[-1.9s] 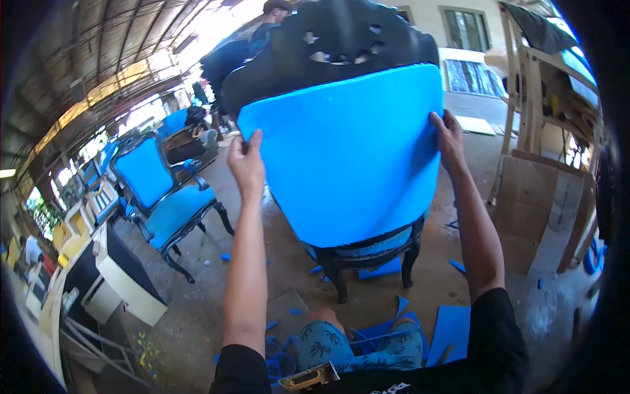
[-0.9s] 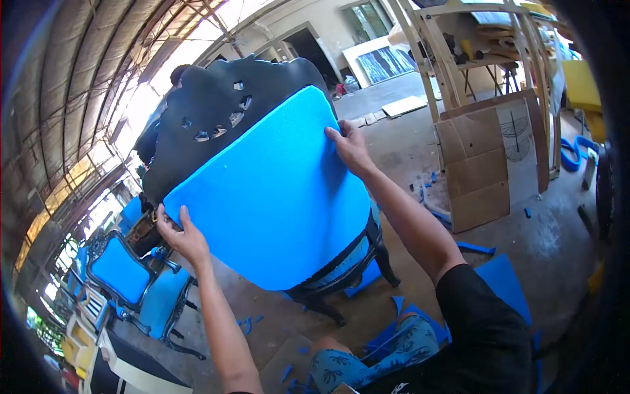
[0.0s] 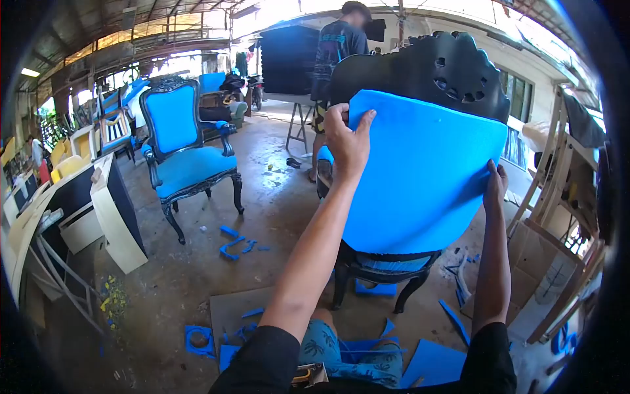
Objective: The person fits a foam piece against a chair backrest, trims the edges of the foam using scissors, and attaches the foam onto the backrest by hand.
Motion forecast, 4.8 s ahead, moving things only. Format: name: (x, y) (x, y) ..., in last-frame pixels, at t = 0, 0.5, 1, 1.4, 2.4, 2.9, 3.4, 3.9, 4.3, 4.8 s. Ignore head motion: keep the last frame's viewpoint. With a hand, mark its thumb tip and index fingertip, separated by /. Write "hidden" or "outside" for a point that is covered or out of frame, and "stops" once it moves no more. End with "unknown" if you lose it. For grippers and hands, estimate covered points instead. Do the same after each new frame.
large blue foam backrest panel: (418, 169) (415, 173) (419, 173) (420, 173) (413, 170) (418, 179) (441, 171) (423, 166) (427, 194) (410, 258)
left hand: (370, 113)/(347, 109) (370, 110)/(349, 111) (372, 109)/(351, 114) (375, 108)/(364, 87) (365, 186)/(346, 185) (363, 184)/(350, 186) (352, 178)/(344, 181) (334, 182)/(326, 183) (376, 228)/(367, 227) (345, 310)/(341, 304)
right hand: (492, 159)/(488, 161) (492, 159)/(488, 162) (491, 160)/(487, 160) (490, 161)/(487, 164) (489, 156)/(487, 159) (490, 159)/(489, 161) (489, 181)/(496, 183) (474, 187)/(485, 182) (485, 198)/(495, 194) (482, 280)/(493, 277)

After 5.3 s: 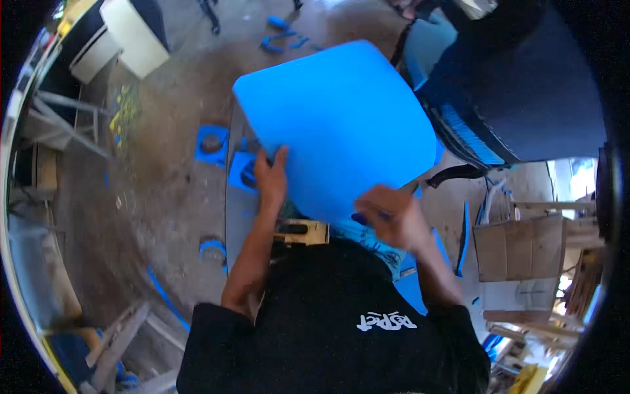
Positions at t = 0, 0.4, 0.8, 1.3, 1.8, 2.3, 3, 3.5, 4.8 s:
large blue foam backrest panel: (337, 126) (342, 152) (360, 159) (351, 152) (357, 148) (349, 154) (349, 159) stops
long scissors with white-wrapped handle: (399, 275) (397, 275) (394, 275) (389, 277) (396, 278) (435, 255) (353, 256) (345, 245) (343, 246)
left hand: (284, 146)/(279, 146) (303, 149)/(296, 147) (313, 164)/(301, 153) (308, 149)/(297, 137) (333, 156)/(311, 127) (308, 158)/(294, 144) (315, 188)/(306, 182) (314, 190)/(306, 183) (296, 134)/(292, 130)
right hand: (366, 211)/(364, 206) (333, 244)/(335, 238) (412, 270)/(411, 271) (382, 275)/(379, 280) (385, 275)/(383, 279) (432, 265)/(427, 273) (378, 274)/(384, 280) (363, 256)/(370, 263) (358, 263)/(365, 267)

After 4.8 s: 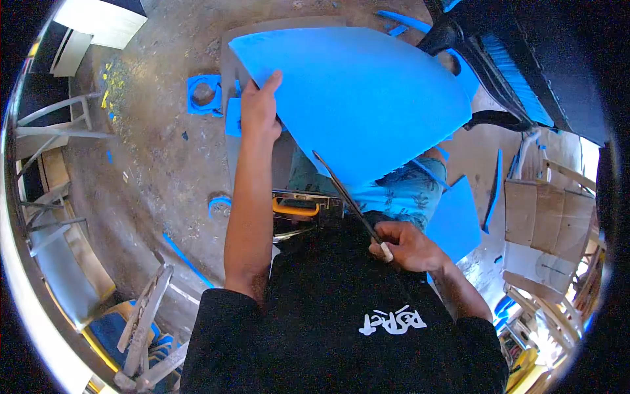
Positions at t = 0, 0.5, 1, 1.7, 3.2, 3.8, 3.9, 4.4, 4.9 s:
large blue foam backrest panel: (354, 98) (352, 96) (355, 96) (351, 93) (343, 79) (342, 75) (342, 73) (343, 73) (347, 78)
long scissors with white-wrapped handle: (356, 209) (357, 210) (358, 205) (355, 199) (341, 168) (338, 159) (334, 153) (328, 149) (326, 154)
left hand: (279, 73)/(276, 67) (284, 78)/(278, 71) (288, 84)/(281, 73) (289, 86)/(279, 75) (268, 48)/(262, 41) (269, 47)/(264, 38) (270, 48)/(265, 39) (260, 33)/(257, 29) (249, 5)/(250, 9)
right hand: (368, 248)/(378, 251) (370, 245)/(379, 249) (371, 240)/(375, 244) (366, 237)/(375, 241) (354, 206)/(366, 213) (348, 193)/(363, 204) (345, 188)/(362, 200) (339, 188)/(359, 197) (339, 193)/(353, 201)

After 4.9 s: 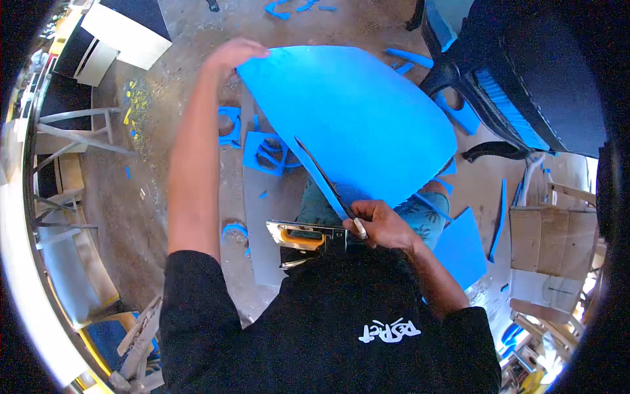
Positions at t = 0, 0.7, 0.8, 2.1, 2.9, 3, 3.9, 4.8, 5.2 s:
large blue foam backrest panel: (354, 120) (347, 105) (347, 104) (345, 96) (345, 88) stops
long scissors with white-wrapped handle: (333, 189) (334, 182) (334, 181) (327, 163) (317, 152) (317, 152) (306, 138) (296, 127) (291, 119)
left hand: (269, 50)/(269, 52) (309, 36)/(278, 39) (309, 35)/(280, 38) (311, 32)/(283, 32) (301, 33)/(298, 23) (302, 31)/(302, 22) (302, 34)/(299, 23) stops
right hand: (343, 224)/(355, 231) (340, 213)/(355, 221) (340, 211)/(353, 221) (334, 196)/(351, 207) (326, 186)/(344, 197) (327, 188)/(346, 197) (316, 177)/(336, 184) (302, 164)/(326, 174) (291, 150)/(309, 162)

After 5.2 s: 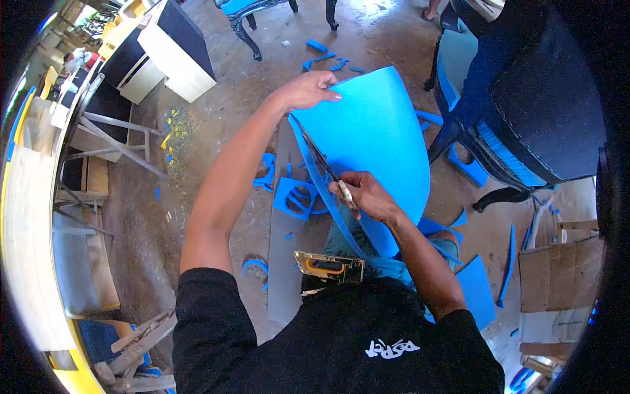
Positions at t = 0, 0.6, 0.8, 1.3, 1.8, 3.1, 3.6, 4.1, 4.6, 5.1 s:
large blue foam backrest panel: (369, 146) (371, 146) (372, 146) (372, 145) (369, 167) (291, 59) (553, 128) hidden hidden hidden
long scissors with white-wrapped handle: (326, 166) (324, 163) (321, 163) (321, 161) (466, 281) hidden (443, 308) stops
left hand: (341, 98)/(337, 90) (340, 100)/(336, 91) (340, 100)/(336, 92) (341, 99)/(337, 92) (305, 139)/(311, 119) (113, 40)/(129, 24) (455, 111)/(452, 92) (574, 77)/(570, 67) (543, 22)/(537, 14) (541, 14)/(535, 8)
right hand: (328, 186)/(340, 198) (328, 189)/(342, 200) (324, 185)/(339, 198) (323, 187)/(339, 199) (462, 296)/(456, 305) (409, 92)/(402, 77) (582, 222)/(584, 213) unknown

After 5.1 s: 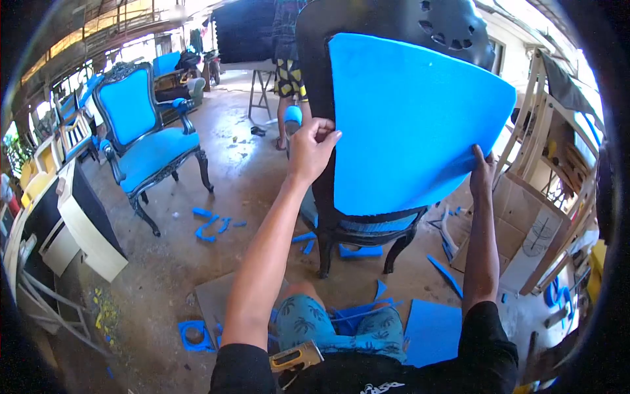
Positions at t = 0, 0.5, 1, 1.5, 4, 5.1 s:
large blue foam backrest panel: (411, 123) (408, 124) (414, 121) (427, 119) (401, 157) (327, 227)
left hand: (338, 131)/(333, 128) (338, 131)/(332, 129) (336, 135)/(330, 132) (326, 132)/(322, 129) (339, 132)/(331, 134) (221, 261)/(223, 254)
right hand: (479, 146)/(477, 140) (473, 139)/(471, 134) (465, 135)/(473, 132) (469, 145)/(477, 143) (455, 160)/(453, 156) (404, 247)/(403, 243)

